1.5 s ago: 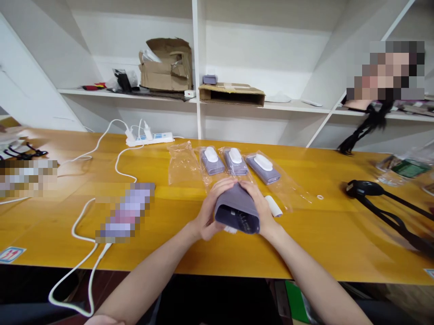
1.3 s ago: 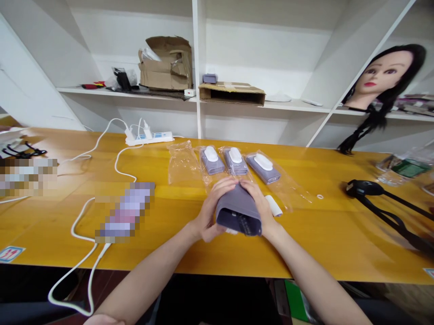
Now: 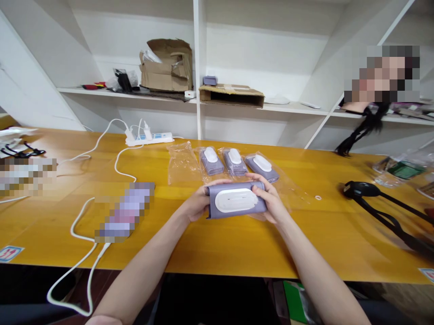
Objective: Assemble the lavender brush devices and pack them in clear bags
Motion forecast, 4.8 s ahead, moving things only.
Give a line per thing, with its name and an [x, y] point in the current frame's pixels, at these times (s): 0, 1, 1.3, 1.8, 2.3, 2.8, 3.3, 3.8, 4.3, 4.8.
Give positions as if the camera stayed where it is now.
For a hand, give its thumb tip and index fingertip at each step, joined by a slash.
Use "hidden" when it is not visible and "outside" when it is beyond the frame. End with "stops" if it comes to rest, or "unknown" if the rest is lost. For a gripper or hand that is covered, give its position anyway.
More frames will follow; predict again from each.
lavender brush device with white oval pad: [236, 200] [238, 200] [239, 201] [236, 199] [232, 195] [232, 198] [233, 197] [230, 196] [234, 187] [231, 188]
left hand: [225, 199]/[231, 182] [232, 198]/[231, 185] [232, 198]/[231, 187] [228, 197]/[230, 184] [218, 195]/[224, 179] [222, 198]/[225, 178] [224, 196]/[227, 180] [221, 193]/[226, 181] [211, 181]/[217, 175] [212, 179]/[210, 172]
right hand: [251, 186]/[248, 176] [251, 186]/[249, 184] [251, 192]/[249, 185] [251, 193]/[249, 183] [246, 211]/[242, 182] [244, 216]/[238, 182] [243, 214]/[238, 183] [241, 213]/[237, 184] [242, 200]/[242, 180] [245, 195]/[241, 179]

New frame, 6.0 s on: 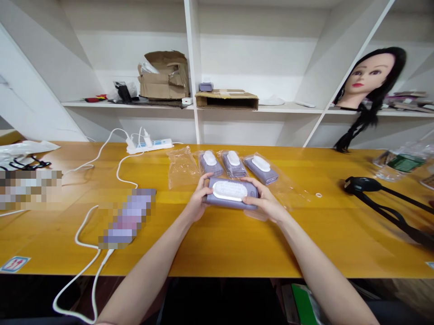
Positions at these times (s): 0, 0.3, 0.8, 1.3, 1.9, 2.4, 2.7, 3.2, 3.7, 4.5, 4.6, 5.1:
left hand: [213, 190]/[213, 173] [211, 192]/[215, 179] [211, 187]/[218, 175] [219, 198]/[225, 179] [213, 193]/[223, 182] [219, 198]/[227, 186] [219, 197]/[226, 182] [220, 197]/[226, 183] [215, 192]/[223, 189] [215, 194]/[224, 190] [214, 195]/[224, 191] [216, 196]/[223, 183]

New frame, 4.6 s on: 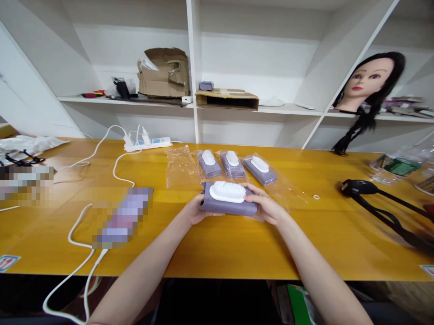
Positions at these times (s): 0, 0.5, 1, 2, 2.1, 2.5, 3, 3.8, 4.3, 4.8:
lavender brush device with white oval pad: [229, 198] [228, 198] [227, 197] [229, 199] [229, 199] [230, 200] [230, 201] [228, 199] [226, 199] [221, 204]
left hand: [213, 195]/[223, 191] [214, 197]/[222, 183] [215, 195]/[223, 183] [219, 198]/[224, 183] [219, 199]/[225, 183] [221, 199]/[226, 183] [221, 199]/[226, 184] [215, 196]/[224, 183] [212, 195]/[223, 181] [209, 194]/[223, 185]
right hand: [243, 198]/[239, 186] [243, 205]/[237, 184] [240, 206]/[237, 184] [241, 216]/[236, 185] [241, 216]/[236, 186] [241, 217]/[235, 187] [241, 217]/[235, 188] [241, 212]/[235, 185] [243, 202]/[239, 186] [240, 210]/[238, 196]

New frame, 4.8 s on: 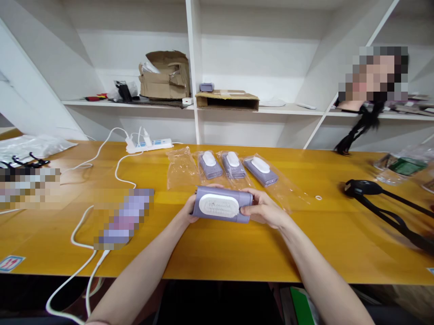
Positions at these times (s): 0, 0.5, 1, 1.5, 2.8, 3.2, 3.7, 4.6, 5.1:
lavender brush device with white oval pad: [222, 205] [219, 212] [211, 204] [213, 202] [213, 200] [216, 204] [214, 204] [216, 200] [214, 205]
left hand: [209, 196]/[223, 186] [202, 189]/[220, 186] [180, 176]/[204, 168] [190, 181]/[219, 181] [191, 180]/[221, 181] [194, 186]/[227, 192] [189, 187]/[224, 192] [195, 178]/[223, 181] [186, 175]/[213, 172]
right hand: [241, 212]/[238, 197] [237, 231]/[233, 218] [221, 223]/[227, 224] [217, 223]/[220, 222] [217, 223]/[221, 221] [217, 233]/[219, 226] [216, 233]/[219, 227] [216, 224]/[222, 224] [218, 229]/[222, 225]

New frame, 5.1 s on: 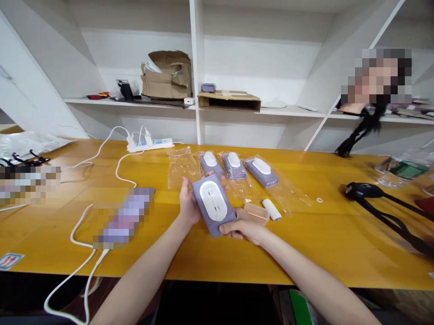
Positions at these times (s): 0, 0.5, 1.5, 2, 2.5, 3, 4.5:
lavender brush device with white oval pad: [214, 205] [227, 190] [231, 200] [233, 199] [234, 195] [230, 200] [229, 198]
left hand: [188, 175]/[214, 172] [208, 185]/[206, 170] [222, 198]/[221, 184] [223, 201]/[224, 182] [219, 197]/[222, 178] [220, 199]/[224, 181] [215, 198]/[223, 185]
right hand: [219, 230]/[223, 226] [247, 186]/[251, 197] [247, 186]/[244, 198] [250, 184]/[248, 197] [252, 182]/[247, 192] [248, 187]/[244, 198] [246, 185]/[243, 188]

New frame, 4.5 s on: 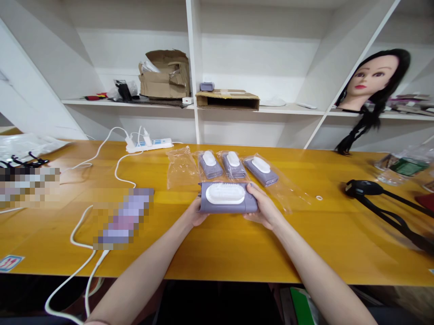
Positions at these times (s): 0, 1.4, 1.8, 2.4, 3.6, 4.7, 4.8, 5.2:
lavender brush device with white oval pad: [228, 197] [231, 204] [227, 200] [221, 197] stops
left hand: [214, 197]/[222, 184] [224, 203]/[228, 186] [217, 198]/[225, 184] [205, 193]/[218, 183] stops

